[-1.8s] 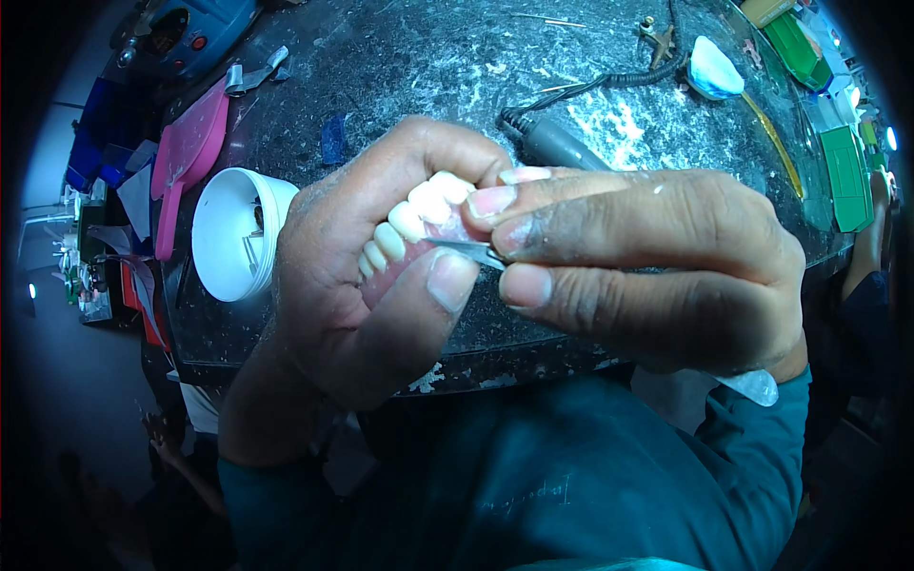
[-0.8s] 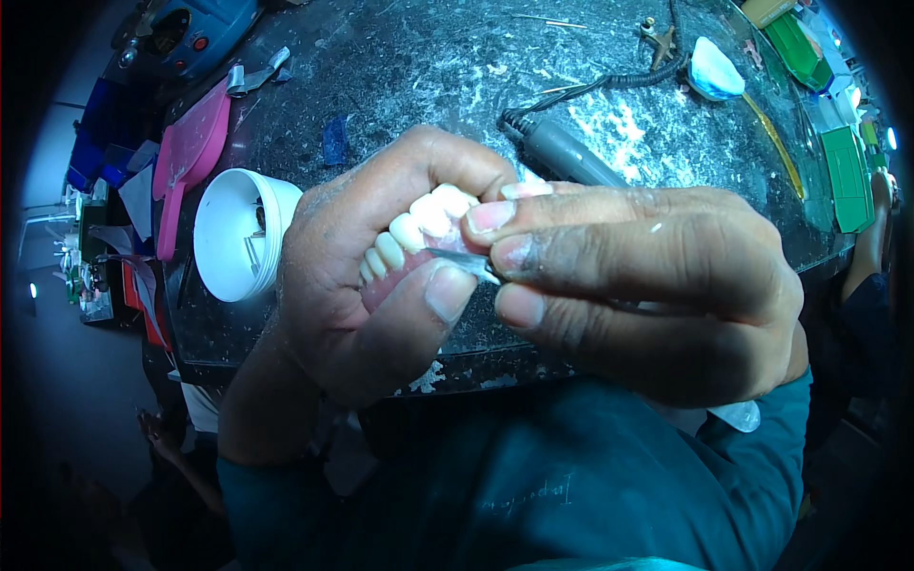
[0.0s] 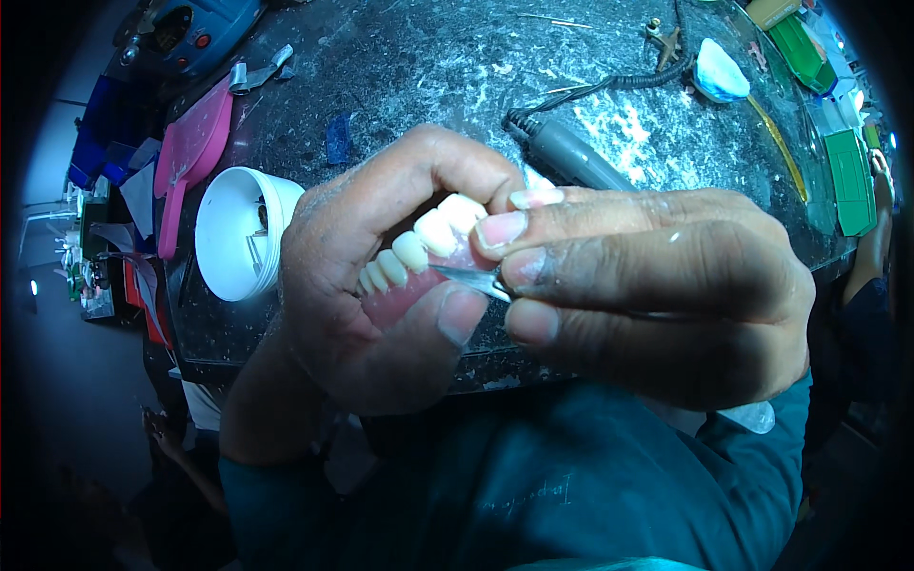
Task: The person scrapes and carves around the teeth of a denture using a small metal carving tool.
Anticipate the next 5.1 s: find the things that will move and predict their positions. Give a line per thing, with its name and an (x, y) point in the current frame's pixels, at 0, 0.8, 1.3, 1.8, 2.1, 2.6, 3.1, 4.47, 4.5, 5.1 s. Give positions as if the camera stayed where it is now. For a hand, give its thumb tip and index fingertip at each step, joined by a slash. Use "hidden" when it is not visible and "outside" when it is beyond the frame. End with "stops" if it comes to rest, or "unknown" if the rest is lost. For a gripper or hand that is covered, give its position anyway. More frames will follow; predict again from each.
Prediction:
pink denture with white teeth: (420, 263) (420, 267) (414, 267) (417, 269) (418, 273) (421, 263) (419, 259) (416, 284) stops
metal carving tool: (488, 283) (489, 291) (477, 283) (474, 285) (474, 292) (469, 276) (465, 268) (469, 296) (469, 294) (470, 288)
left hand: (503, 384)/(499, 204) (493, 389)/(500, 209) (497, 346)/(494, 206) (523, 316)/(495, 208) (504, 380)/(491, 224) (500, 329)/(496, 210) (482, 310)/(502, 212) (507, 368)/(487, 255) (515, 362)/(489, 254) (517, 317)/(501, 250)
right hand: (523, 331)/(529, 327) (520, 330)/(535, 322) (518, 327)/(534, 339) (521, 336)/(542, 336) (515, 333)/(536, 333) (515, 324)/(526, 314) (542, 327)/(561, 309) (530, 329)/(545, 338) (530, 322)/(545, 333) (522, 333)/(536, 339)

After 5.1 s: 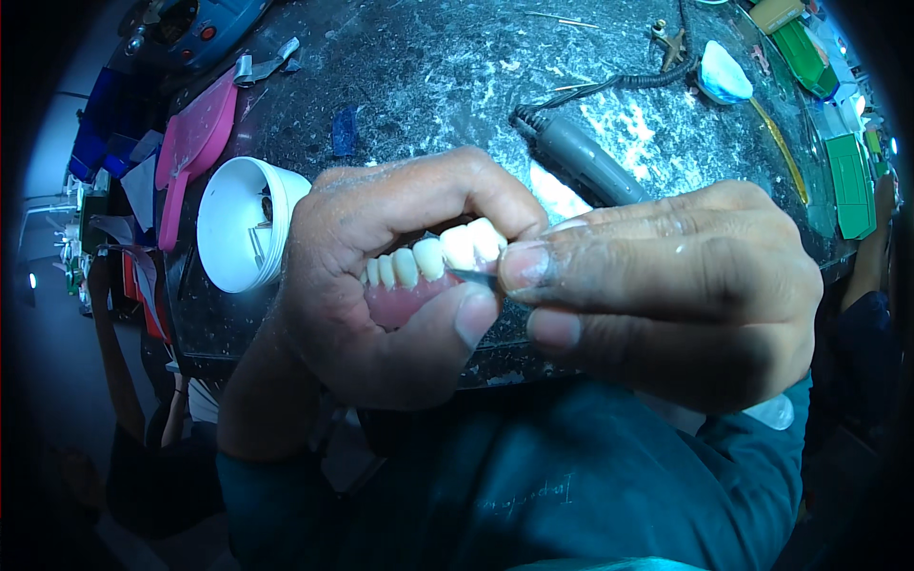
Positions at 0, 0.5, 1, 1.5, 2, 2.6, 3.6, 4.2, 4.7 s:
pink denture with white teeth: (430, 274) (430, 274) (431, 264) (431, 249) (440, 232) (452, 217) (451, 210) (446, 223) (450, 215)
metal carving tool: (486, 280) (483, 281) (484, 267) (480, 251) (494, 228) (491, 243) (488, 223) (490, 243) (486, 227)
left hand: (544, 304)/(514, 243) (553, 317)/(515, 245) (523, 315)/(518, 244) (499, 281)/(514, 230) (508, 265)/(511, 193) (517, 322)/(506, 147) (521, 242)/(502, 154) (538, 265)/(504, 162) (524, 245)/(513, 169)
right hand: (538, 326)/(554, 332) (541, 327)/(557, 331) (558, 321)/(570, 310) (545, 302)/(557, 300) (562, 307)/(583, 299) (590, 349)/(591, 278) (560, 300)/(571, 260) (558, 306)/(585, 270) (557, 301)/(567, 269)

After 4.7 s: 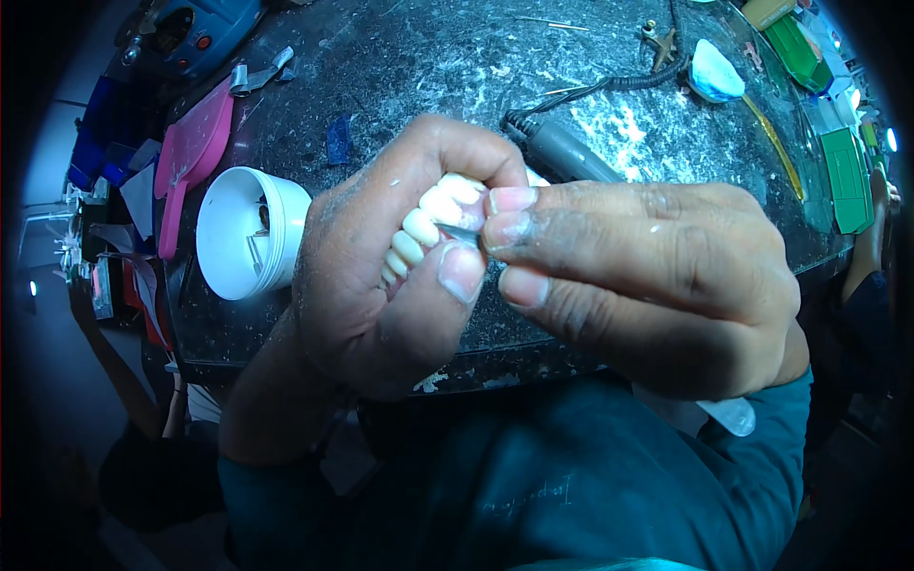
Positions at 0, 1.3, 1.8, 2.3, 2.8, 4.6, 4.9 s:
pink denture with white teeth: (436, 226) (446, 235) (447, 232) (460, 248) (458, 245) (451, 236) (450, 234)
metal carving tool: (468, 237) (459, 276) (460, 261) (501, 272) (475, 296) (473, 279) (465, 276)
left hand: (501, 254)/(497, 177) (471, 420)/(490, 161) (467, 331)/(503, 167) (470, 410)/(504, 174) (475, 445)/(505, 170) (468, 435)/(501, 167) (465, 409)/(501, 169)
right hand: (539, 305)/(545, 275) (496, 321)/(533, 305) (493, 305)/(514, 312) (543, 349)/(557, 323) (505, 356)/(553, 339) (497, 320)/(534, 297) (507, 314)/(536, 297)

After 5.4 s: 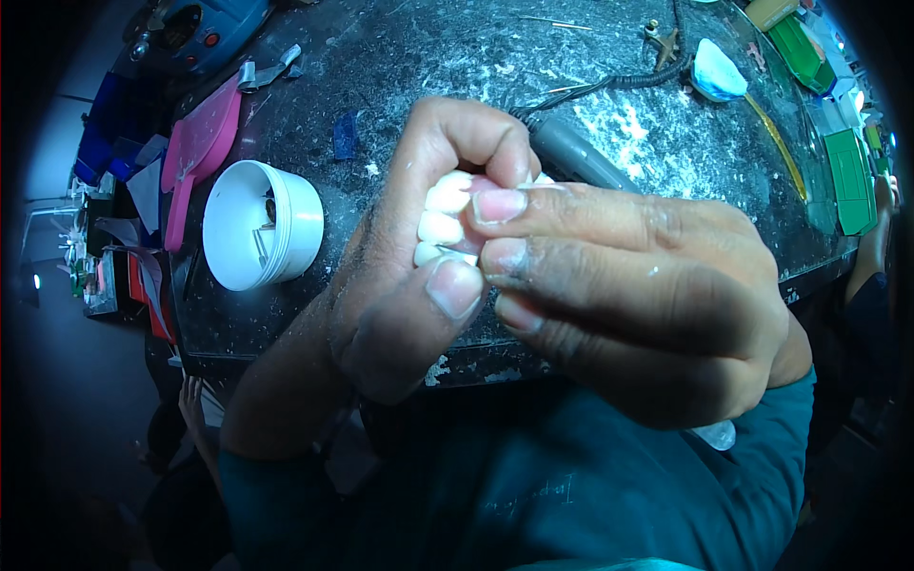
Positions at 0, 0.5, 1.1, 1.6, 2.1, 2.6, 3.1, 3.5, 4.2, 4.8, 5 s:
pink denture with white teeth: (451, 221) (459, 222) (462, 176) (441, 172) (423, 191) (433, 166) (432, 159) stops
metal carving tool: (464, 257) (473, 253) (569, 158) (531, 271) (510, 294) (505, 219) (520, 240) (524, 241) (510, 211) (525, 219) (521, 216)
left hand: (490, 293)/(510, 162) (506, 292)/(520, 173) (499, 278)/(447, 86) (531, 292)/(415, 117) (510, 379)/(410, 162) (543, 291)/(397, 122) (539, 325)/(404, 113) (541, 332)/(419, 129) (540, 259)/(401, 117) (549, 271)/(389, 103) (552, 298)/(391, 103)
right hand: (503, 293)/(522, 289) (498, 242)/(516, 228) (603, 229)/(612, 202) (551, 319)/(600, 304) (534, 329)/(574, 304) (535, 263)/(527, 215) (541, 297)/(587, 279) (554, 309)/(588, 277) (541, 270)/(554, 251) (548, 282)/(576, 245) (544, 286)/(575, 252)

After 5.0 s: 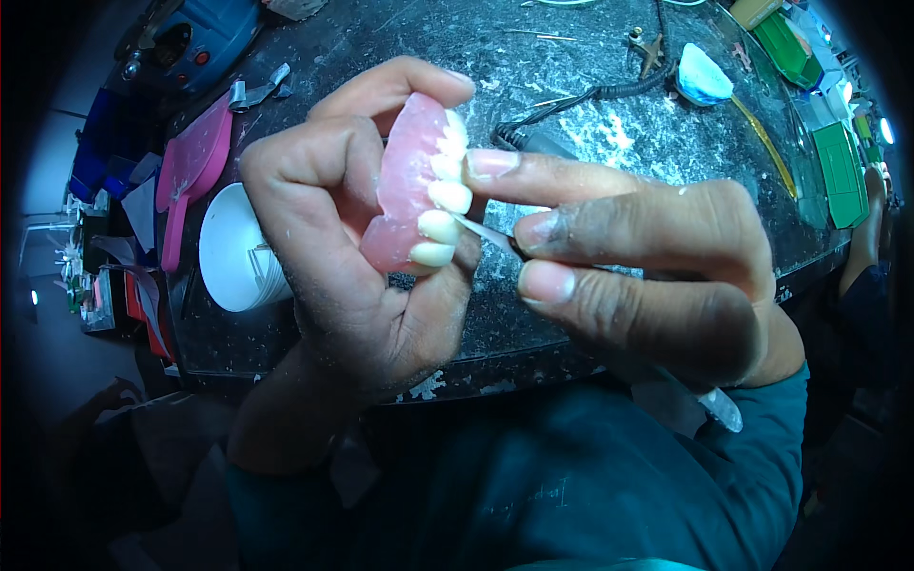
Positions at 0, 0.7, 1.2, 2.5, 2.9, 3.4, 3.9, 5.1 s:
pink denture with white teeth: (420, 186) (418, 186) (418, 187) (423, 185) (418, 184) (431, 185) (434, 183) (321, 56)
metal carving tool: (506, 244) (487, 220) (506, 249) (508, 248) (485, 249) (492, 248) (492, 229) (640, 263)
left hand: (539, 318)/(377, 135) (514, 252)/(387, 133) (537, 302)/(373, 143) (548, 332)/(385, 143) (540, 318)/(378, 137) (526, 264)/(402, 145) (510, 238)/(407, 139) (378, 33)/(345, 29)
right hand: (531, 308)/(556, 280) (529, 257)/(540, 271) (543, 307)/(552, 299) (534, 304)/(564, 274) (519, 306)/(540, 293) (524, 292)/(536, 288) (528, 274)/(537, 263) (469, 2)/outside

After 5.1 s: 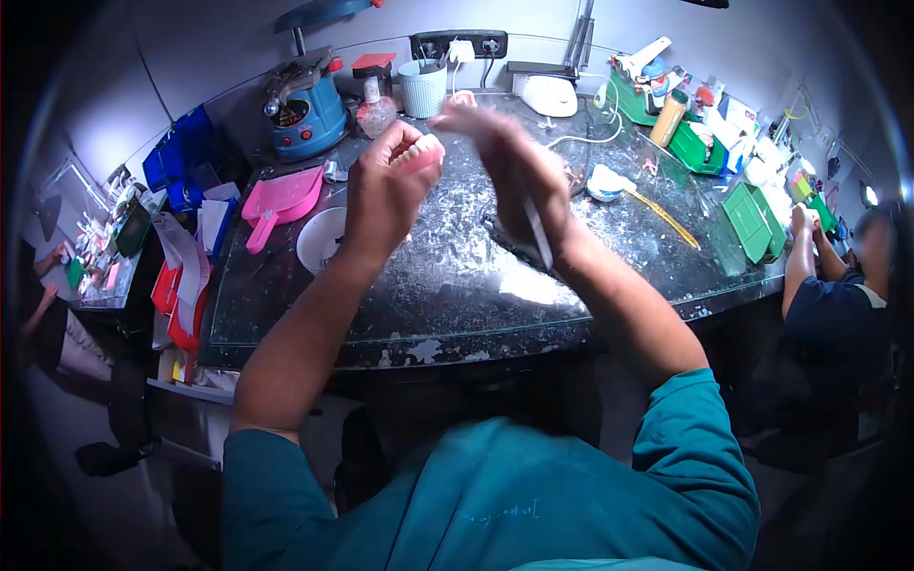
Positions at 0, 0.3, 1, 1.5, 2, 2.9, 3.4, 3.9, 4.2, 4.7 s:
pink denture with white teeth: (418, 157) (429, 158) (441, 196) (439, 202) stops
metal carving tool: (537, 228) (570, 157) (522, 212) (461, 222) (459, 220) (447, 219) (451, 219) (453, 215) (453, 218) (454, 222)
left hand: (443, 154)/(430, 149) (444, 154)/(441, 142) (446, 201)/(460, 173) (457, 220)/(459, 194) (457, 225)/(459, 193) (449, 220)/(453, 199) (450, 218)/(454, 200) (451, 220)/(454, 197) (451, 220)/(455, 198) (449, 213)/(453, 198)
right hand: (480, 144)/(469, 107) (537, 114)/(516, 96) (489, 209)/(486, 187) (477, 243)/(490, 219) (476, 237)/(484, 217) (469, 238)/(473, 222) stops

